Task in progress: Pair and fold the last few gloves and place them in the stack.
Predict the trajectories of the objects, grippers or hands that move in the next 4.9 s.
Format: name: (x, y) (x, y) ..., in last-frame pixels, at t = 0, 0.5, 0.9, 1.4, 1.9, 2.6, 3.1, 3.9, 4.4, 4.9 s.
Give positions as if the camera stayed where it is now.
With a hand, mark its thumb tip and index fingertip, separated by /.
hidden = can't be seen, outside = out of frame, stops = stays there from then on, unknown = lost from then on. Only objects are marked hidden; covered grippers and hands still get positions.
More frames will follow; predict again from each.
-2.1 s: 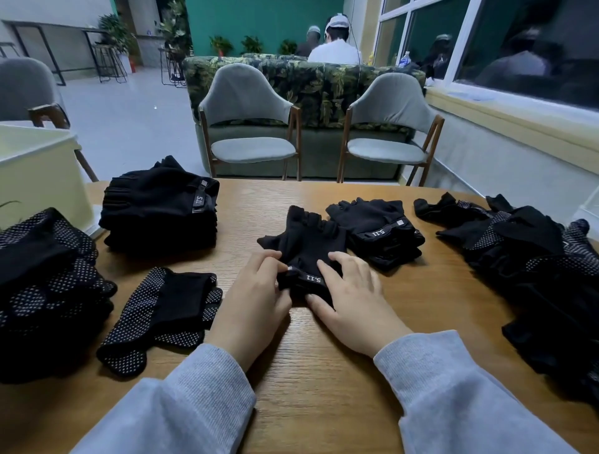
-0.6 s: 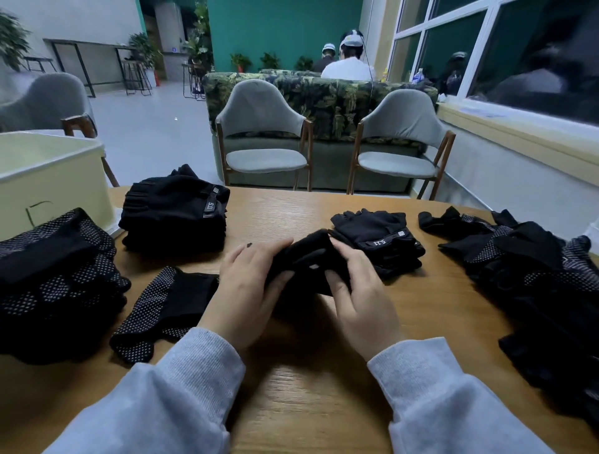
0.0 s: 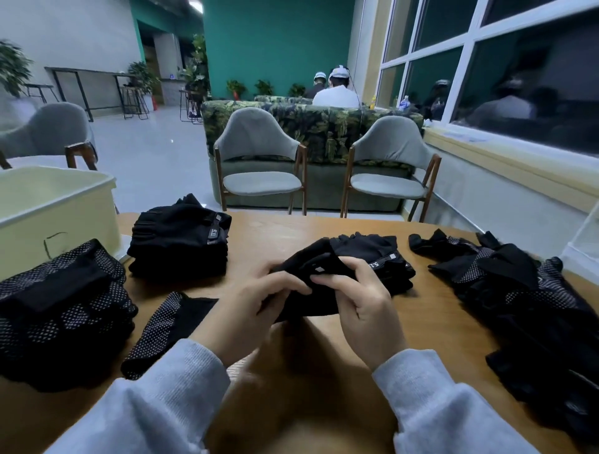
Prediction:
pair of black fingerless gloves: (312, 279) (268, 229) (238, 219) (220, 202) (224, 197) (182, 203) (193, 236) (189, 246) (195, 225) (179, 219)
left hand: (284, 293)/(310, 293) (233, 199)/(234, 169) (216, 175)/(208, 157) (185, 190)/(194, 145) (186, 184)/(186, 153) (151, 166)/(159, 159) (165, 215)/(170, 190) (177, 240)/(166, 213) (190, 203)/(169, 177) (243, 235)/(220, 195)
right hand: (336, 280)/(315, 269) (301, 203)/(282, 190) (266, 185)/(242, 170) (238, 162)/(217, 147) (244, 157)/(226, 143) (203, 184)/(206, 164) (199, 223)/(205, 200) (188, 234)/(211, 208) (193, 217)/(215, 184) (272, 262)/(299, 213)

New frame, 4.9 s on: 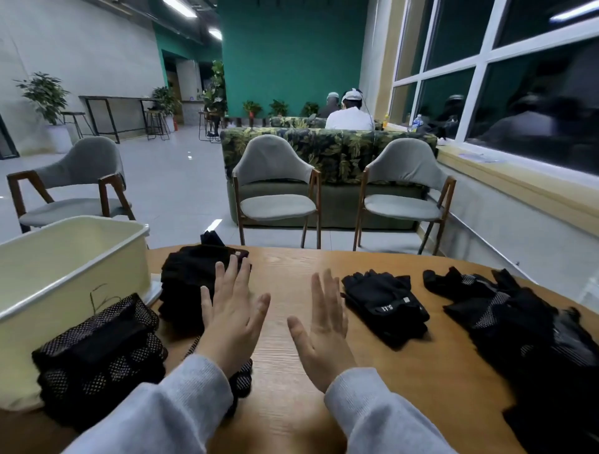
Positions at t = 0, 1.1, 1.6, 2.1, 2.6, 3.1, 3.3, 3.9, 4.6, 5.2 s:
black dotted-grip glove: hidden (576, 353) (567, 351) (425, 363) (394, 381) (365, 403) (355, 406) (354, 372) (322, 387) (331, 414)
left hand: (265, 295)/(244, 252) (380, 379)/(374, 334) (374, 376)/(374, 339) (383, 372)/(376, 338) (379, 394)/(383, 384) (363, 382)/(360, 333) (347, 375)/(353, 369) (334, 364)/(344, 362) (309, 422)/(326, 418) outside/(327, 446)
right hand: (292, 319)/(316, 272) (546, 382)/(550, 349) (536, 377)/(567, 354) (418, 396)/(412, 355) (402, 386)/(407, 377) (379, 400)/(375, 389) (364, 397)/(365, 384) (368, 372)/(364, 360) (354, 409)/(353, 408) (418, 389)/(407, 385)

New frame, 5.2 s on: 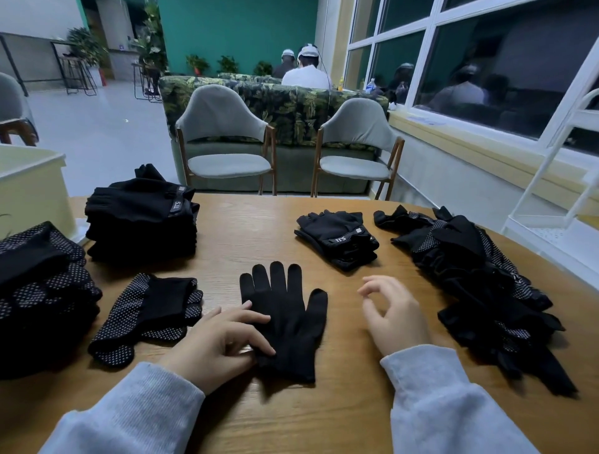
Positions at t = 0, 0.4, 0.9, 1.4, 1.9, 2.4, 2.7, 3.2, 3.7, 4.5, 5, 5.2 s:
black dotted-grip glove: (285, 323) (297, 342) stops
black dotted-grip glove with logo: (459, 239) (459, 239) (459, 239) (451, 228) (379, 274) (369, 268) (361, 257) (310, 239) (294, 254) (286, 271) (278, 304) (283, 316)
left hand: (257, 362)/(282, 351) (252, 360)/(285, 353) (316, 325)/(321, 310) (318, 319)/(332, 281) (321, 317)/(332, 282) (318, 319)/(329, 289) (318, 309)/(320, 266) (306, 293)/(300, 245) (276, 267)/(283, 259) (263, 294)/(278, 284) (254, 341)/(265, 333) (253, 353)/(267, 349)
right hand: (368, 301)/(358, 297) (429, 269)/(438, 253) (445, 250)/(458, 245) (459, 244)/(472, 229) (397, 266)/(385, 258) (373, 283)/(372, 256) (390, 252)/(377, 224) (338, 242)/(329, 198) (309, 265)/(309, 234) (314, 292)/(307, 283) (311, 315)/(298, 308) (318, 326)/(306, 321)

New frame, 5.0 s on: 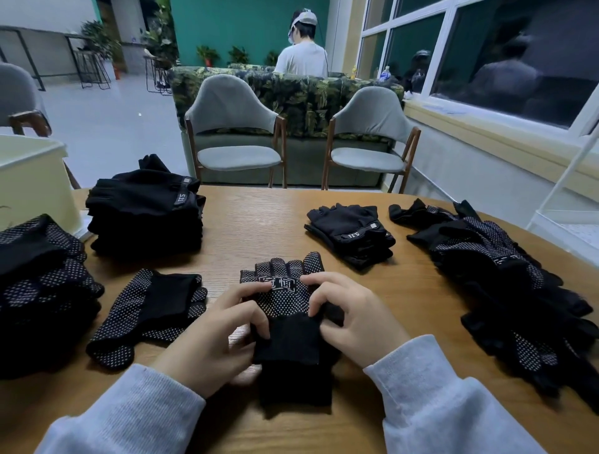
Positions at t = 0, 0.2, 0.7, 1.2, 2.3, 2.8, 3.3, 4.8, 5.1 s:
black dotted-grip glove: (295, 384) (295, 384) hidden hidden hidden hidden hidden hidden (296, 360)
black dotted-grip glove with logo: (286, 307) (291, 320) (291, 331) (295, 332) (297, 333) (296, 333) (296, 334) (296, 326) (295, 321)
left hand: (260, 345)/(272, 337) (259, 358)/(274, 354) (261, 382)/(275, 382) (284, 394)/(291, 342) (267, 297)/(278, 277) (265, 294)/(274, 276) (279, 288)/(280, 262) (288, 366)/(286, 350) (261, 360)/(266, 356)
right hand: (322, 318)/(308, 311) (330, 330)/(317, 325) (337, 341)/(322, 355) (344, 324)/(321, 330) (313, 278)/(306, 275) (312, 268)/(308, 266) (286, 277)/(284, 268) (330, 364)/(324, 378) (335, 347)/(313, 342)

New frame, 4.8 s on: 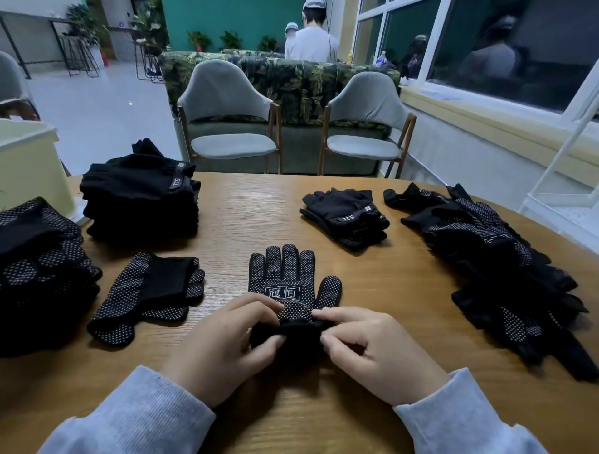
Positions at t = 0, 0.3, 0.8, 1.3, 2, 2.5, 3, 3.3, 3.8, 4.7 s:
black dotted-grip glove: hidden (291, 334) (295, 312) (288, 307) (292, 308) (284, 307) (269, 293) (247, 296) (213, 316) (194, 311)
black dotted-grip glove with logo: (291, 302) (290, 297) (291, 277) (286, 265) (278, 272) (274, 271) (279, 275) (271, 291) hidden hidden
left hand: (284, 339)/(282, 325) (257, 333)/(262, 329) (239, 336)/(285, 303) (261, 324)/(287, 295) (272, 320)/(282, 300) (279, 335)/(267, 311) (252, 303)/(239, 280) (242, 297)/(224, 265) (207, 309)/(216, 281) (160, 344)/(189, 294)
right hand: (325, 337)/(319, 351) (329, 321)/(308, 318) (335, 314)/(314, 315) (318, 330)/(304, 284) (325, 323)/(317, 312) (315, 325)/(305, 306) (278, 305)/(275, 296) (235, 341)/(231, 325) (204, 332)/(224, 246) (218, 310)/(217, 276)

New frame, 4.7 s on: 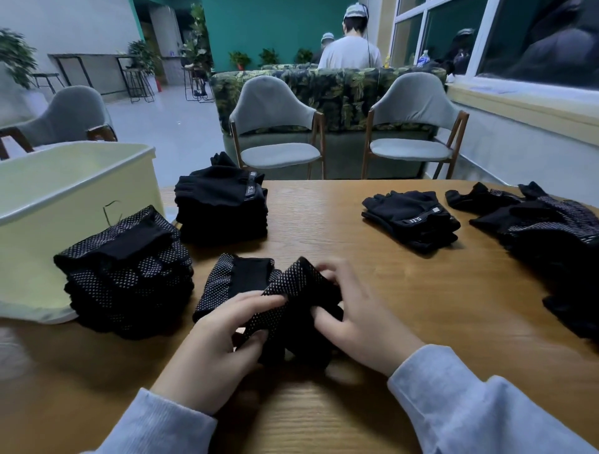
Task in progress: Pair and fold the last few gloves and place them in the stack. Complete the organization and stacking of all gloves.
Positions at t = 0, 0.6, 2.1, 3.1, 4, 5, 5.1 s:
black dotted-grip glove: (292, 304) (251, 271) (239, 278) stops
black dotted-grip glove: hidden hidden (575, 224) (585, 240) (465, 256) (390, 307) (391, 308)
left hand: (262, 333)/(289, 289) (231, 286)/(239, 251) (359, 334)/(354, 304) (404, 300)/(379, 251) (418, 299)/(394, 251) (348, 270)/(329, 242) (349, 269)/(329, 239)
right hand: (307, 306)/(306, 273) (276, 265)/(264, 256) (362, 300)/(347, 298) (530, 253)/(556, 234) (476, 252)/(464, 221) (404, 283)/(394, 255) (407, 281)/(396, 255)

